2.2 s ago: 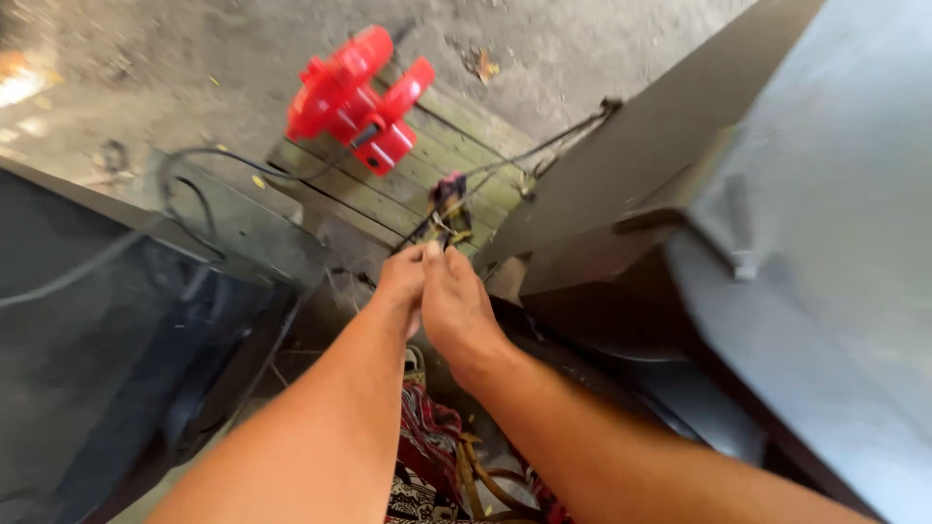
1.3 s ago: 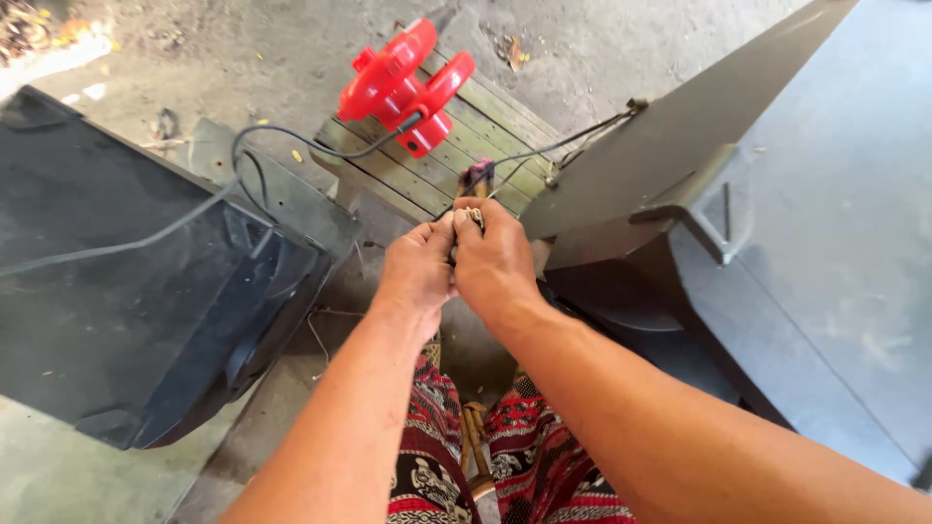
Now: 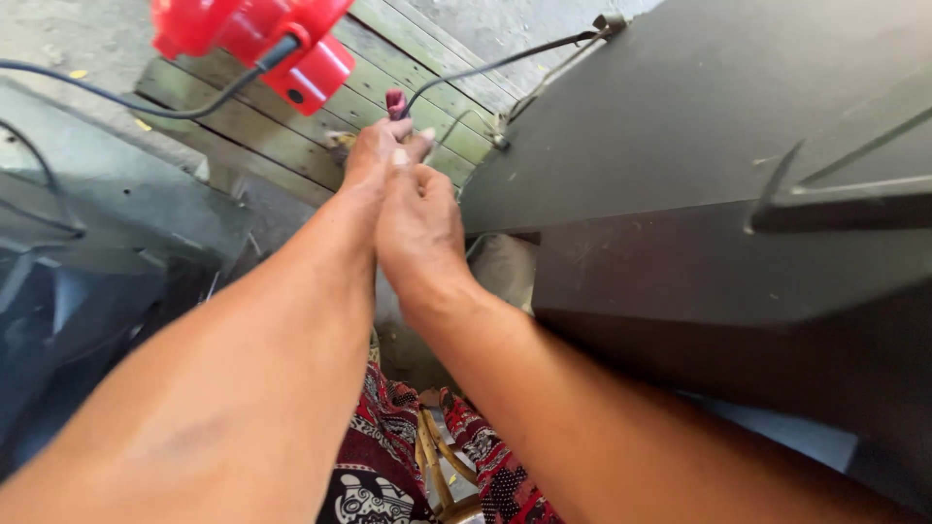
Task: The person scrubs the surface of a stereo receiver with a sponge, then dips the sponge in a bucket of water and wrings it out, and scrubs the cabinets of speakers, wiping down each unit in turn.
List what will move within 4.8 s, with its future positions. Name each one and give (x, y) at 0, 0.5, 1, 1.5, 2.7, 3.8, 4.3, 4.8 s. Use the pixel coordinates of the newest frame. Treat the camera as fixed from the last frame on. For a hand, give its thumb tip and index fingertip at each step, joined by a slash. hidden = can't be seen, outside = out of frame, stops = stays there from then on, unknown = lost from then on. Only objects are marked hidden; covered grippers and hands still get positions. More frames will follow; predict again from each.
yellow sponge with dark pink scouring cloth: (399, 116) (419, 126) (362, 136) (265, 330) outside outside outside outside
left hand: (434, 131)/(416, 126) (415, 127)/(410, 133) (341, 127)/(370, 152) (213, 275)/(218, 263) outside outside outside outside
right hand: (401, 151)/(394, 171) (403, 146)/(404, 169) (388, 142)/(368, 156) (273, 246)/(274, 248) outside outside outside outside

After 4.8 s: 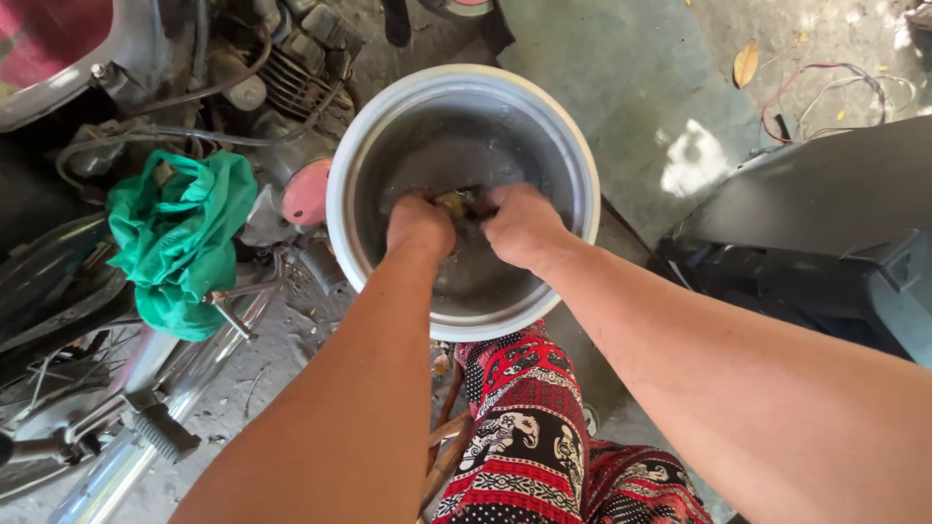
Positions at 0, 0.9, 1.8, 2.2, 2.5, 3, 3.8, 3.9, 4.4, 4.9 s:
yellow sponge with dark pink scouring cloth: (460, 204) (466, 209) (475, 227) (472, 190) (475, 212) hidden hidden hidden (479, 210) (518, 213)
left hand: (446, 201)/(436, 192) (455, 196)/(444, 200) (473, 197)/(482, 225) (484, 196)/(472, 213) (485, 228)/(468, 226) (470, 224)/(471, 227) (486, 242)/(480, 248) (486, 242)/(481, 246) (485, 229)/(460, 215) (511, 201)/(504, 178)
right hand: (490, 226)/(482, 207) (481, 218)/(478, 216) (464, 177)/(441, 192) (472, 158)/(464, 178) (470, 176)/(481, 195) (461, 158)/(489, 184) (500, 173)/(489, 205) (501, 174)/(488, 210) (489, 172)/(487, 203) (545, 220)/(546, 194)

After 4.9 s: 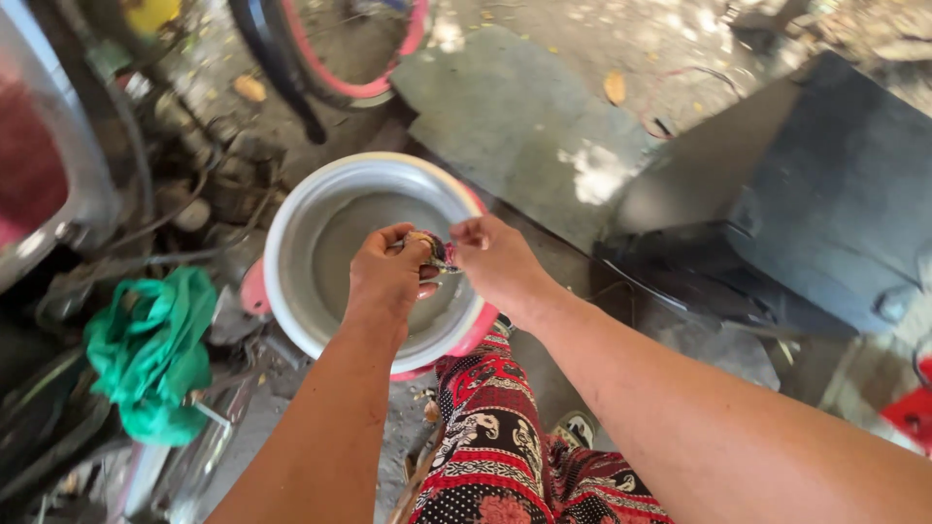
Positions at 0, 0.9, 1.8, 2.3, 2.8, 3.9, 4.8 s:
yellow sponge with dark pink scouring cloth: (433, 253) (752, 365) outside outside outside outside outside
left hand: (423, 246)/(415, 229) (760, 324)/(749, 344) outside outside outside outside outside
right hand: (454, 253)/(452, 232) (759, 374)/(767, 351) outside outside outside outside outside

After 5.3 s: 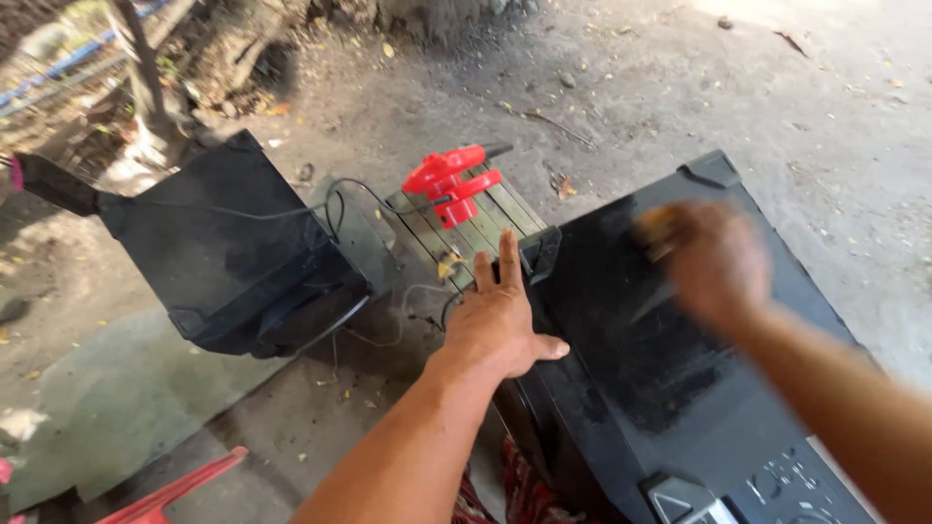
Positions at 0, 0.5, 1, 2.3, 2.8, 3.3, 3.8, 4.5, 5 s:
yellow sponge with dark pink scouring cloth: (654, 231) (724, 227) (724, 253) (564, 248) (621, 224) (725, 194) (719, 251) (774, 255) (761, 253)
left hand: (560, 354)/(494, 228) (562, 348)/(495, 225) (567, 341)/(490, 226) (600, 321)/(488, 234) (607, 313)/(490, 231) (602, 313)/(489, 231) (683, 361)/(651, 233) stops
right hand: (660, 238)/(652, 221) (724, 251)/(715, 236) (717, 251)/(722, 244) (611, 239)/(597, 222) (645, 232)/(627, 214) (711, 209)/(707, 203) (738, 264)/(747, 233) (775, 260)/(779, 260) (773, 259)/(778, 257)

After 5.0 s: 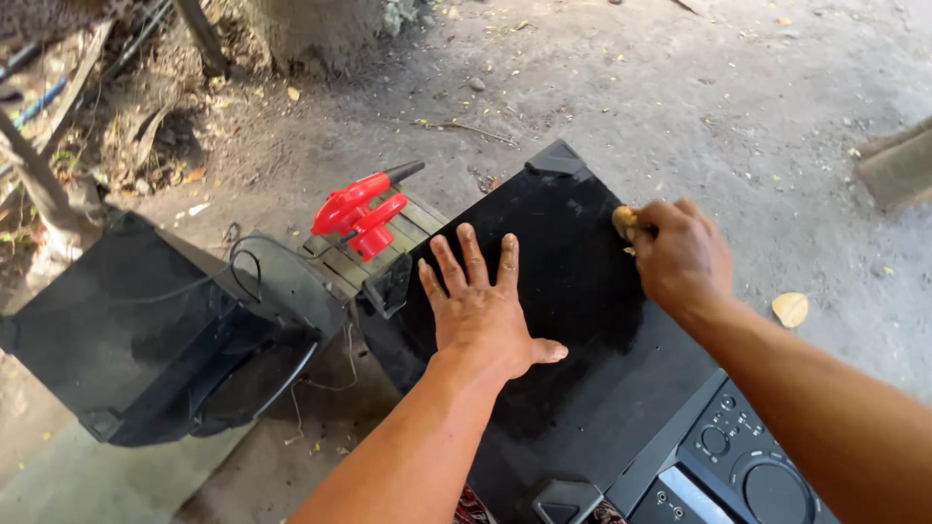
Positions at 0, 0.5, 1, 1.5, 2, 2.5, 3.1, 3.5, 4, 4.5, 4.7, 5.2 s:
yellow sponge with dark pink scouring cloth: (626, 223) (584, 176) (577, 186) (558, 229) (552, 165) (507, 168) (562, 152) (534, 192) (551, 320) (568, 398) (665, 318) (666, 334)
left hand: (559, 354)/(504, 232) (586, 329)/(534, 209) (589, 326)/(535, 209) (586, 322)/(533, 203) (562, 302)/(502, 198) (547, 314)/(496, 208) (528, 308)/(494, 204) (524, 308)/(491, 205) (502, 350)/(488, 215) (495, 348)/(483, 213) stops
right hand: (635, 227)/(644, 223) (594, 180)/(598, 179) (582, 197)/(582, 189) (572, 221)/(563, 210) (561, 182)/(560, 169) (524, 173)/(523, 168) (566, 145)/(566, 149) (544, 209)/(544, 197) (564, 340)/(569, 330) (581, 416)/(586, 401) (671, 333)/(681, 328) (667, 351)/(678, 344)

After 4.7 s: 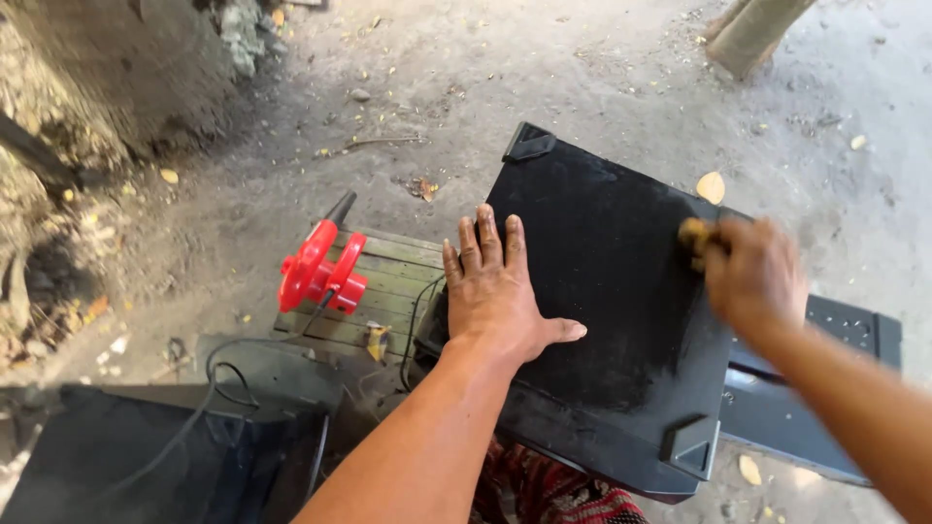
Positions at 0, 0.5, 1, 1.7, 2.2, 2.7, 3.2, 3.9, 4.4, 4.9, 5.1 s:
yellow sponge with dark pink scouring cloth: (695, 237) (703, 251) (725, 270) (685, 353) (699, 286) (707, 268) (651, 184) (706, 275) (760, 283) (698, 267) (683, 296)
left hand: (581, 333)/(506, 212) (572, 337)/(506, 217) (611, 338)/(587, 207) (606, 342)/(583, 212) (616, 343)/(584, 213) (620, 347)/(589, 220) stops
right hand: (707, 248)/(711, 240) (712, 264)/(716, 255) (733, 281)/(735, 273) (706, 363)/(696, 347) (705, 312)/(714, 304) (715, 276)/(719, 267) (655, 198)/(659, 195) (703, 276)/(718, 269) (754, 295)/(769, 300) (698, 286)/(712, 285) (695, 312)/(706, 303)

